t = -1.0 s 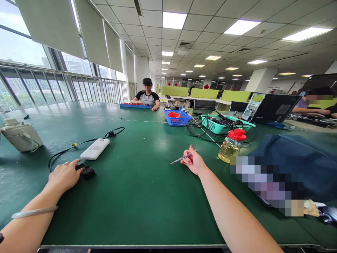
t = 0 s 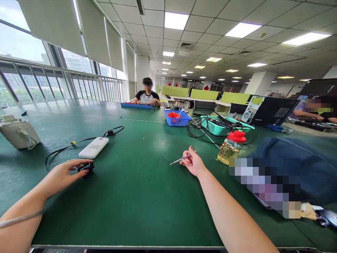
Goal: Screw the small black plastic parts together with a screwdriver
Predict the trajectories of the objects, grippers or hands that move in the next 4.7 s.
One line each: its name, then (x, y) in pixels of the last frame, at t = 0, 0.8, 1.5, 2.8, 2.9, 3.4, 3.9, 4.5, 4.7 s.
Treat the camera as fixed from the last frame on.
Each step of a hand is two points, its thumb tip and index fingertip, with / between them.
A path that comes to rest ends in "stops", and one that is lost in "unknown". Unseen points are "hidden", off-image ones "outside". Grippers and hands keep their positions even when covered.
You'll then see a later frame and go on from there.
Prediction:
slim clear-handled screwdriver: (183, 158) (183, 158) (178, 158) (177, 161) (179, 157) (160, 182) stops
black plastic housing block: (87, 168) (88, 170) (106, 168) (159, 161) stops
left hand: (89, 170)/(91, 162) (91, 173)/(93, 166) (108, 173)/(110, 164) (160, 164)/(163, 158) (159, 164)/(163, 156) (159, 164)/(161, 158) stops
right hand: (191, 144)/(186, 157) (190, 145)/(186, 156) (182, 149)/(180, 157) (179, 148)/(176, 159) (178, 148)/(176, 159) (153, 186)/(161, 183) (154, 177)/(160, 179) stops

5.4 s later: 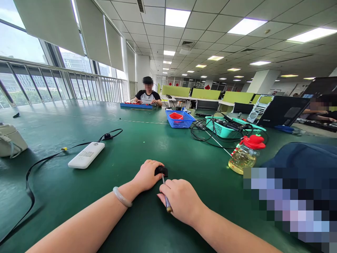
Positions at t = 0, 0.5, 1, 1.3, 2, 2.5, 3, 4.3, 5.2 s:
slim clear-handled screwdriver: (166, 195) (166, 193) (166, 192) (166, 192) (172, 189) (178, 177) (179, 177) (171, 189) (184, 165)
right hand: (161, 193)/(165, 196) (159, 195)/(164, 193) (162, 190)/(166, 196) (160, 194)/(165, 194) (167, 190)/(171, 192) (174, 174)/(172, 182) (174, 175)/(172, 181) (163, 187)/(171, 192) (182, 159)/(180, 167)

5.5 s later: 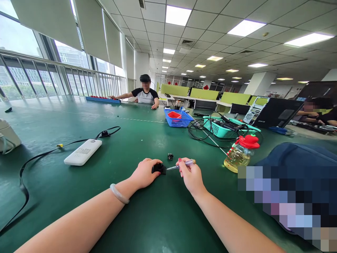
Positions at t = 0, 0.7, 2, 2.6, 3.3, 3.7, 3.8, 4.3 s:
slim clear-handled screwdriver: (181, 165) (179, 165) (179, 163) (170, 172) (173, 168) (176, 164) (180, 160) (182, 157)
left hand: (159, 173)/(162, 164) (160, 173)/(163, 164) (159, 174)/(163, 164) (161, 174)/(164, 164) (160, 173)/(165, 164) (157, 168)/(165, 161) (155, 165)/(163, 158) (153, 164)/(156, 162)
right hand: (179, 159)/(177, 165) (177, 159)/(176, 165) (182, 158)/(185, 153) (167, 172)/(167, 173) (172, 169)/(170, 164) (176, 163)/(177, 161) (183, 158)/(183, 157) (183, 157)/(184, 157)

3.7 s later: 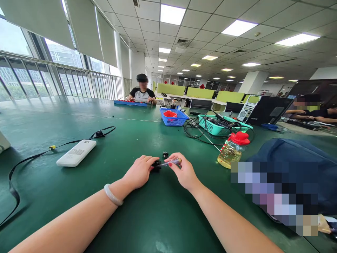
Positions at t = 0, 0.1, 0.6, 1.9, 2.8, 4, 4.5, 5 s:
slim clear-handled screwdriver: (170, 162) (174, 157) (176, 155) (179, 162) (184, 166) stops
black plastic housing block: (155, 167) (155, 166) (154, 167) (152, 169) (158, 186) (38, 187) hidden hidden
small black plastic insert: (165, 155) (165, 155) (165, 155) (157, 167) (163, 186) hidden hidden hidden
left hand: (152, 166)/(160, 159) (149, 164)/(157, 156) (148, 163)/(151, 161) (158, 172)/(158, 166) (163, 188)/(161, 184) unknown
right hand: (170, 161)/(170, 159) (176, 156)/(177, 154) (177, 155)/(178, 155) (182, 155)/(182, 154) (188, 153)/(188, 153) stops

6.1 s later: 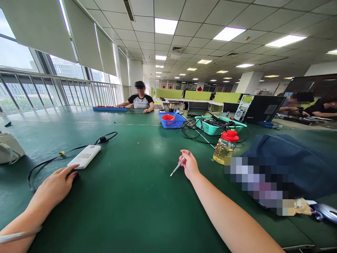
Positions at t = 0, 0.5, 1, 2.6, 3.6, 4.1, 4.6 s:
left hand: (74, 171)/(77, 164) (74, 170)/(74, 166) (75, 170)/(75, 168) (68, 176)/(65, 172) unknown

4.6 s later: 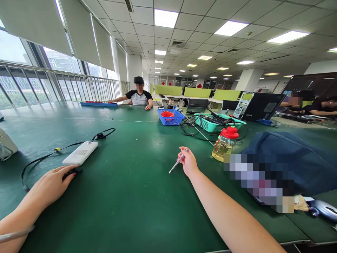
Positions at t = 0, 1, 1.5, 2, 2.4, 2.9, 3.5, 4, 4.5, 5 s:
slim clear-handled screwdriver: (179, 160) (177, 157) (165, 161) (163, 166) (148, 190) (157, 182) (155, 182) (153, 181) (156, 186) (161, 173)
black plastic housing block: (72, 173) (169, 189) (153, 165) stops
left hand: (75, 170)/(77, 166) (165, 189)/(178, 190) (152, 167)/(158, 164) (150, 167)/(156, 159) (151, 168)/(155, 160) (151, 168)/(155, 159) (151, 167)/(155, 162) stops
right hand: (180, 148)/(180, 149) (181, 147)/(181, 147) (161, 162)/(158, 163) (158, 166)/(160, 162) (142, 200)/(149, 196) (148, 184)/(155, 185) (147, 183)/(156, 185) (154, 181)/(151, 184) (151, 188)/(155, 187) (155, 171)/(158, 175)

